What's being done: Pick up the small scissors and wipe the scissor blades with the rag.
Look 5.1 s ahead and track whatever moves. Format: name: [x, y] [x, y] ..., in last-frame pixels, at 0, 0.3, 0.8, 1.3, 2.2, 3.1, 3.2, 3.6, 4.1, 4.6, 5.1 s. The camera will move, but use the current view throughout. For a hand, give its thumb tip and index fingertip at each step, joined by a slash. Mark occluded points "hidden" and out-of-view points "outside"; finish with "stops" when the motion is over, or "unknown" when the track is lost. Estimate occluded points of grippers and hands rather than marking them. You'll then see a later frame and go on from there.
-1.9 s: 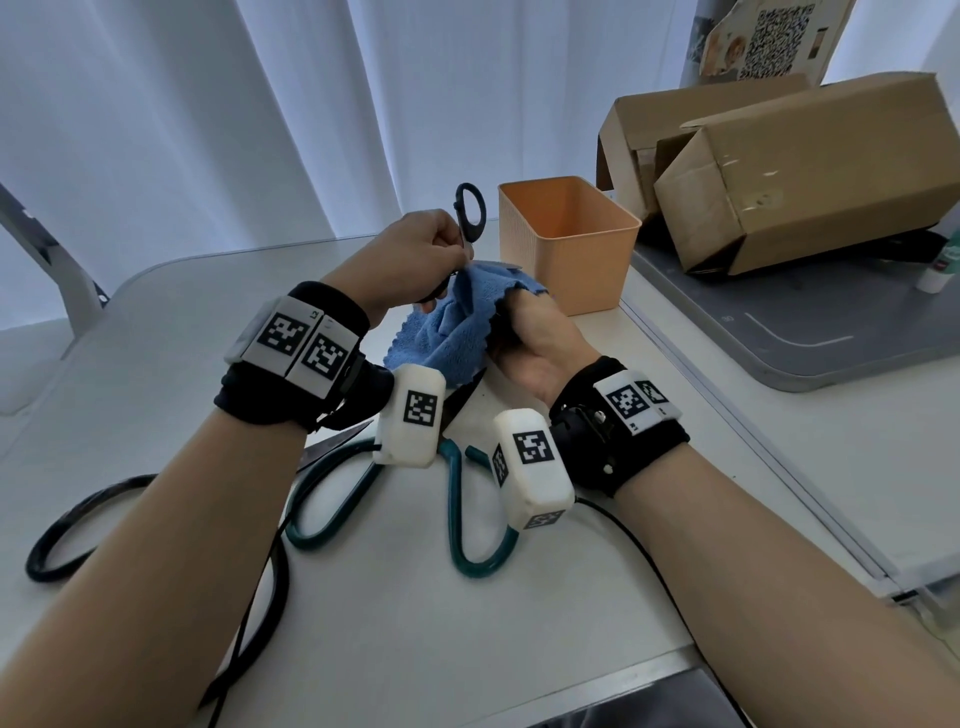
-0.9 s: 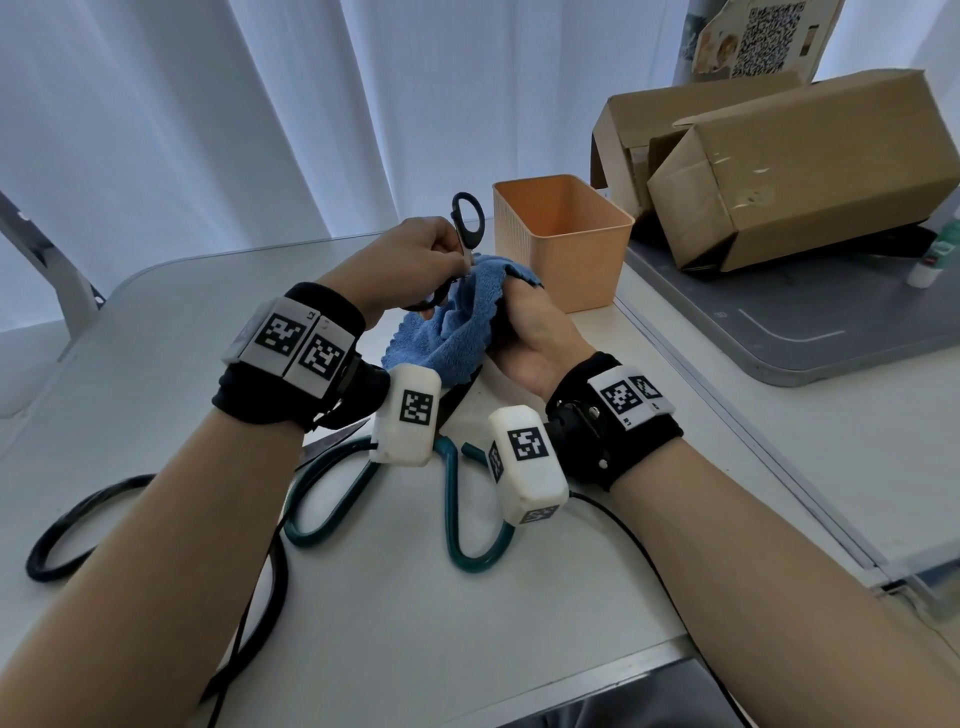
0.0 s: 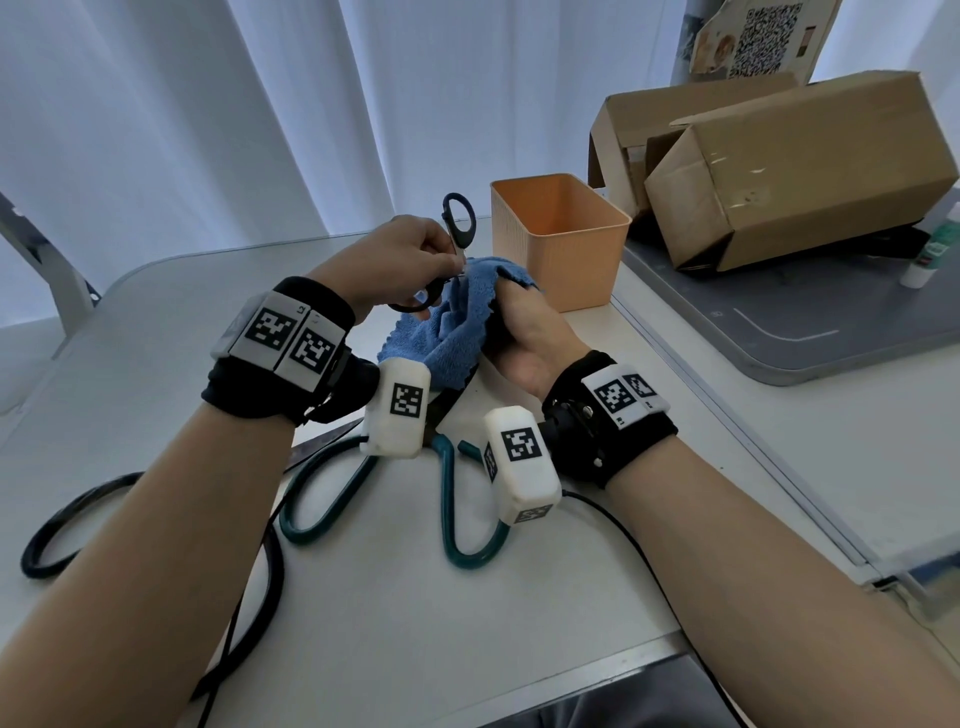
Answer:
small black-handled scissors: [461, 261] [460, 259] [448, 258] [446, 257] [435, 250] [433, 251] [432, 248] [429, 245] [429, 247] [412, 228] [401, 215]
blue rag: [453, 320] [454, 318] [449, 317] [450, 320] [451, 322] [450, 325] [450, 323] [449, 323] [451, 324] [452, 319] [470, 297]
left hand: [460, 257]/[458, 265] [462, 262]/[458, 264] [447, 251]/[443, 253] [443, 245]/[438, 248] [433, 239]/[429, 245] [430, 239]/[426, 246] [428, 239]/[426, 245] [424, 235]/[423, 240] [426, 235]/[425, 240] [404, 216]/[405, 217] [392, 206]/[395, 201]
right hand: [467, 277]/[445, 277] [466, 287]/[449, 281] [464, 284]/[452, 279] [465, 291]/[454, 287] [462, 290]/[453, 287] [458, 289]/[449, 286] [457, 285]/[449, 282] [455, 284]/[449, 282] [460, 289]/[449, 285] [476, 291]/[462, 284] [491, 261]/[482, 257]

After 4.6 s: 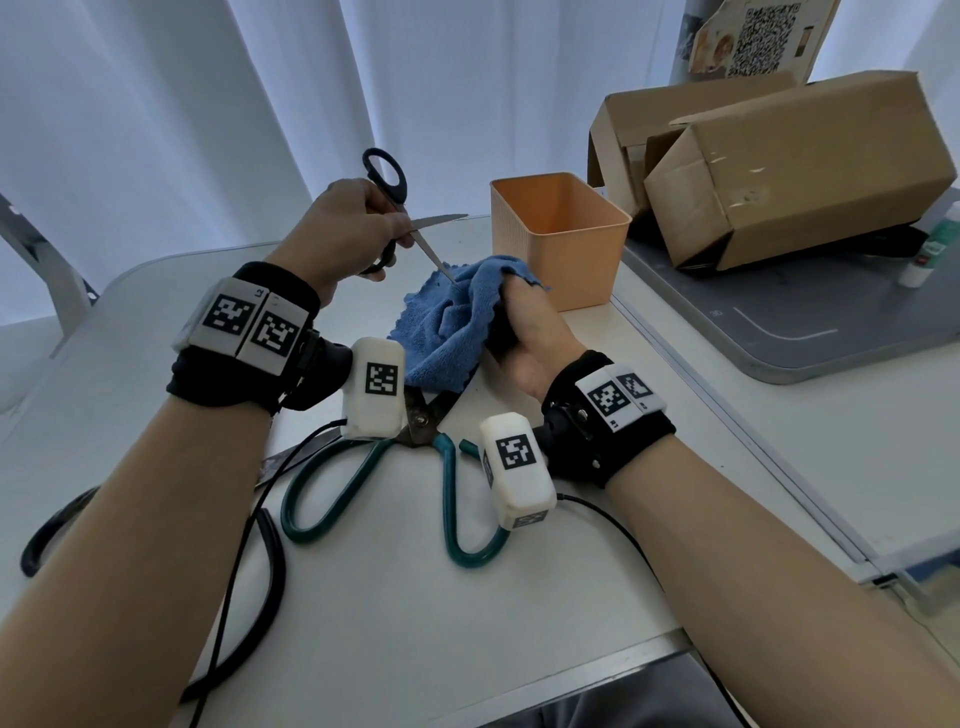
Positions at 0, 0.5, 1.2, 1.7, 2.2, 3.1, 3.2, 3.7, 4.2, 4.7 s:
small black-handled scissors: [413, 227] [402, 214] [459, 242] [468, 251] [457, 246] [420, 234] [417, 235] [447, 238] [444, 243] [451, 244]
blue rag: [453, 318] [471, 296] [465, 313] [468, 319] [469, 318] [441, 301] [438, 301] [439, 306] stops
left hand: [405, 215]/[406, 216] [393, 204]/[396, 200] [453, 249]/[456, 251] [459, 257]/[466, 259] [452, 247]/[453, 248] [427, 280]/[419, 242] [424, 280]/[416, 242] [450, 255]/[443, 243] [453, 224]/[441, 239] [459, 227]/[447, 239]
right hand: [477, 290]/[463, 283] [492, 260]/[482, 256] [476, 268]/[461, 266] [470, 277]/[456, 267] [480, 271]/[457, 273] [466, 308]/[464, 282] [460, 307]/[455, 283] [451, 281]/[449, 268] stops

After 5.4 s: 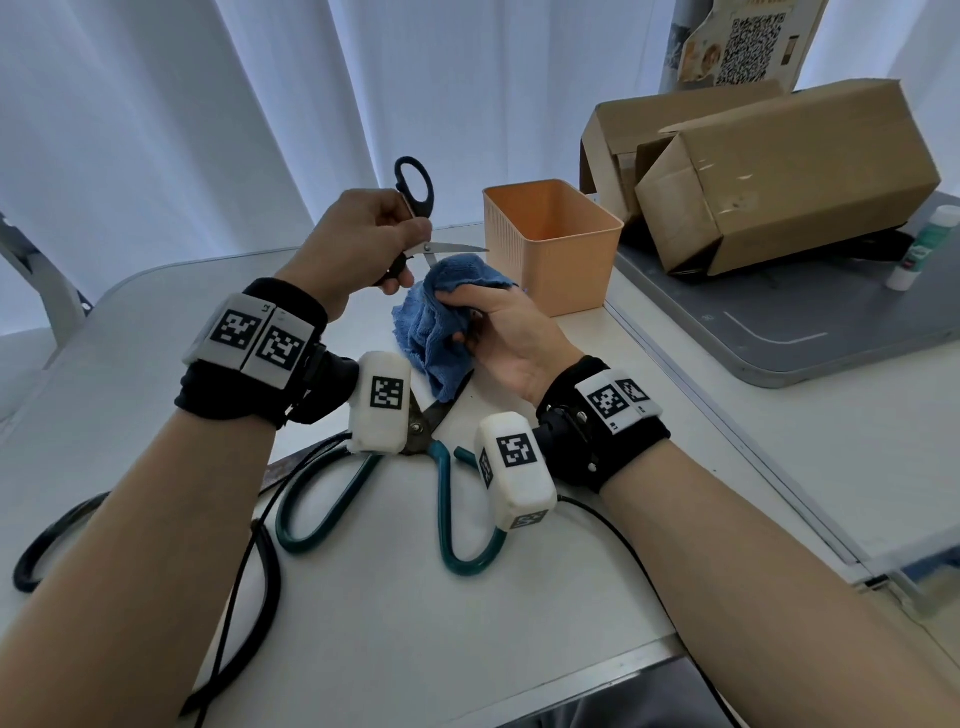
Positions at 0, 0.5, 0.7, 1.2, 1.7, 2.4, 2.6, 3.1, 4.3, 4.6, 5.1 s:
small black-handled scissors: [427, 246] [379, 203] [396, 220] [427, 274] [433, 247] [441, 242] [438, 246] [400, 220] [441, 263] [444, 272] [442, 278]
blue rag: [438, 315] [442, 325] [444, 320] [444, 321] [451, 314] [449, 313] [446, 315] [448, 311] [457, 317] stops
left hand: [428, 224]/[421, 237] [375, 178]/[376, 191] [397, 199]/[397, 193] [452, 282]/[447, 270] [423, 242]/[393, 220] [443, 240]/[439, 231] [440, 242]/[432, 234] [399, 225]/[391, 211] [436, 265]/[433, 256] [438, 279]/[438, 268] [437, 284]/[437, 275]
right hand: [438, 297]/[436, 276] [446, 311]/[443, 293] [466, 292]/[471, 286] [440, 269]/[431, 278] [443, 288]/[443, 271] [444, 280]/[438, 262] [440, 278]/[434, 265] [479, 253]/[474, 258] [469, 266]/[464, 265] [467, 272]/[465, 270] [466, 277]/[459, 271]

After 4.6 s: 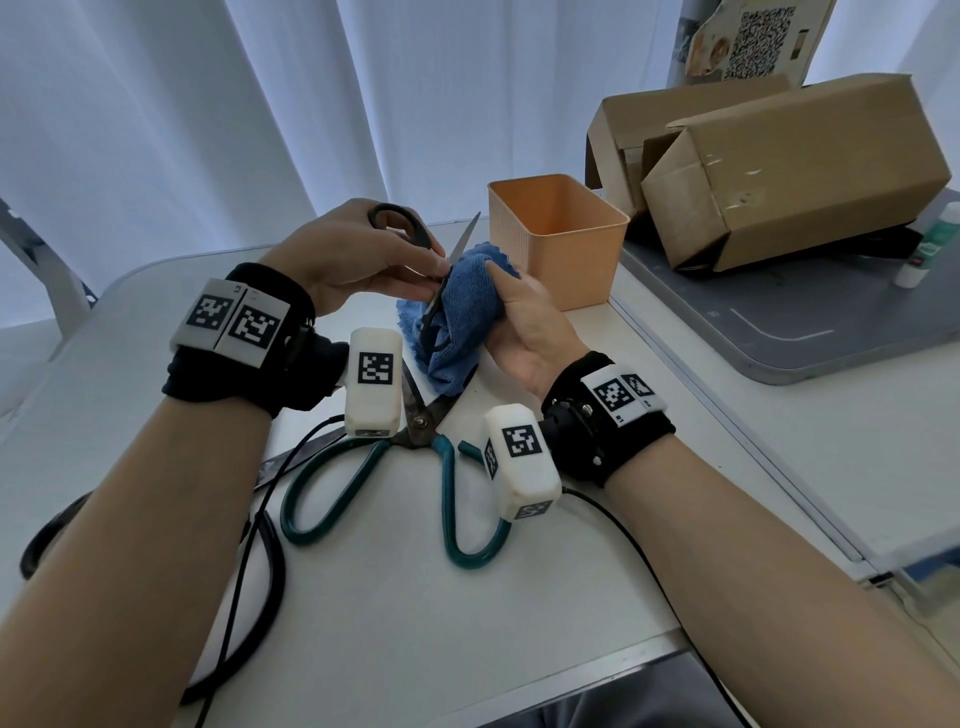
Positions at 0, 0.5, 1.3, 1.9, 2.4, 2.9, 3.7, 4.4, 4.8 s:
small black-handled scissors: [449, 266] [447, 272] [428, 272] [409, 272] [418, 275] [416, 276] [401, 233] [394, 244] [405, 242]
blue rag: [459, 312] [458, 317] [455, 315] [433, 318] [442, 318] stops
left hand: [443, 272]/[443, 261] [442, 277]/[442, 268] [423, 269]/[425, 257] [402, 271]/[406, 259] [411, 275]/[413, 265] [412, 274]/[415, 266] [399, 231]/[397, 218] [390, 238]/[396, 230] [400, 230]/[403, 223]
right hand: [472, 266]/[470, 264] [471, 271]/[464, 265] [470, 271]/[465, 270] [454, 284]/[450, 277] [449, 288]/[445, 273] [446, 296]/[444, 274] [464, 278]/[462, 270] [493, 249]/[468, 257] [483, 264]/[462, 263]

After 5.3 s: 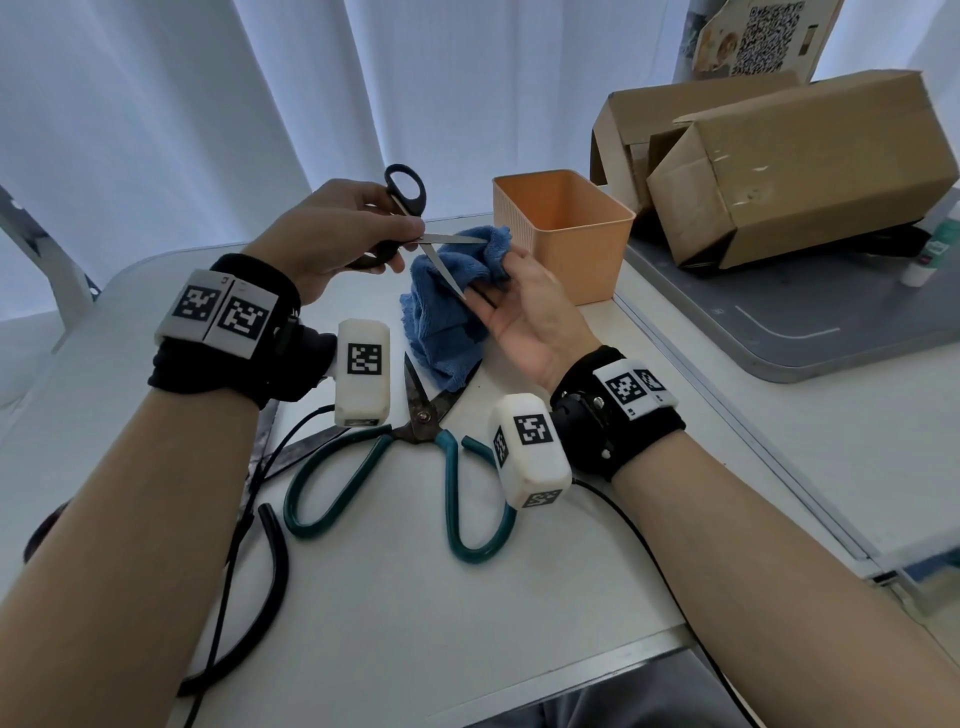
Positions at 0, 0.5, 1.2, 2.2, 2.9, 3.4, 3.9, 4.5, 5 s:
small black-handled scissors: [423, 240] [409, 233] [445, 252] [420, 251] [443, 258] stops
blue rag: [446, 308] [449, 309] [438, 319] [435, 318] [431, 325] stops
left hand: [424, 225]/[420, 223] [407, 219]/[409, 224] [449, 237]/[444, 227] [427, 230]/[424, 218] [448, 243]/[447, 235] [448, 239]/[447, 230] [451, 238]/[451, 230] [455, 245]/[458, 240] [457, 240]/[457, 230]
right hand: [492, 252]/[484, 239] [490, 276]/[480, 245] [457, 270]/[444, 273] [467, 292]/[465, 284] [443, 287]/[436, 280] [436, 299]/[435, 293] [442, 292]/[438, 284] [451, 277]/[445, 274] [448, 280]/[440, 277]

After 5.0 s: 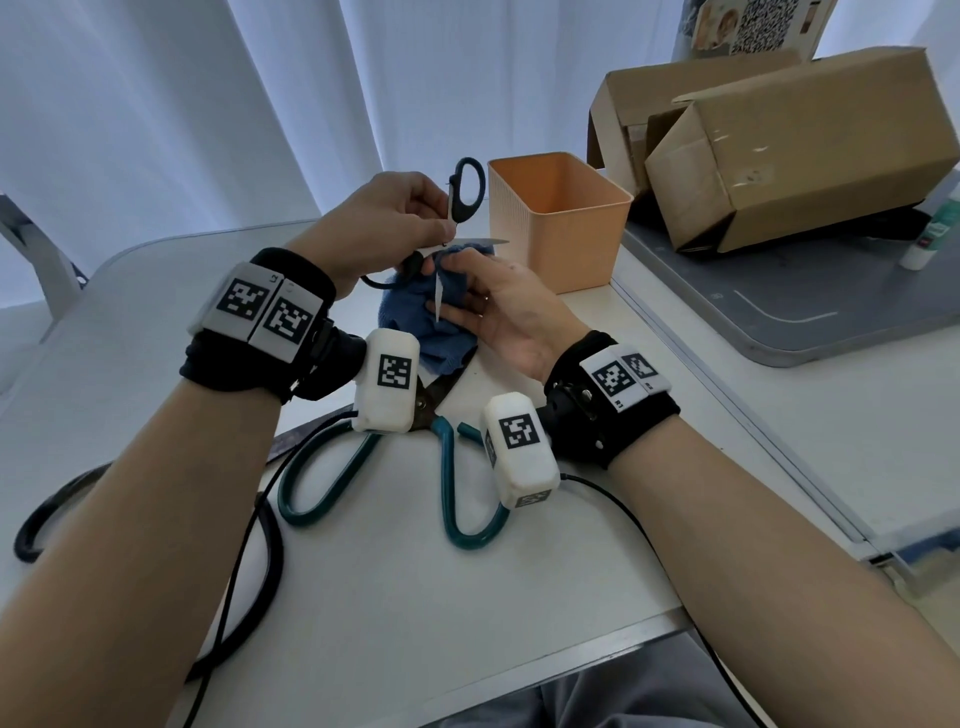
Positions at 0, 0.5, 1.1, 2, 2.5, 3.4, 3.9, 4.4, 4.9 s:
small black-handled scissors: [444, 245] [444, 244] [431, 220] [432, 218] [437, 226] [444, 239] [434, 220] [424, 208] [399, 195]
left hand: [451, 223]/[452, 214] [449, 223]/[449, 215] [432, 199]/[429, 189] [432, 200]/[429, 190] [439, 207]/[438, 198] [446, 218]/[445, 209] [434, 200]/[432, 190] [423, 187]/[418, 175] [397, 171]/[395, 159]

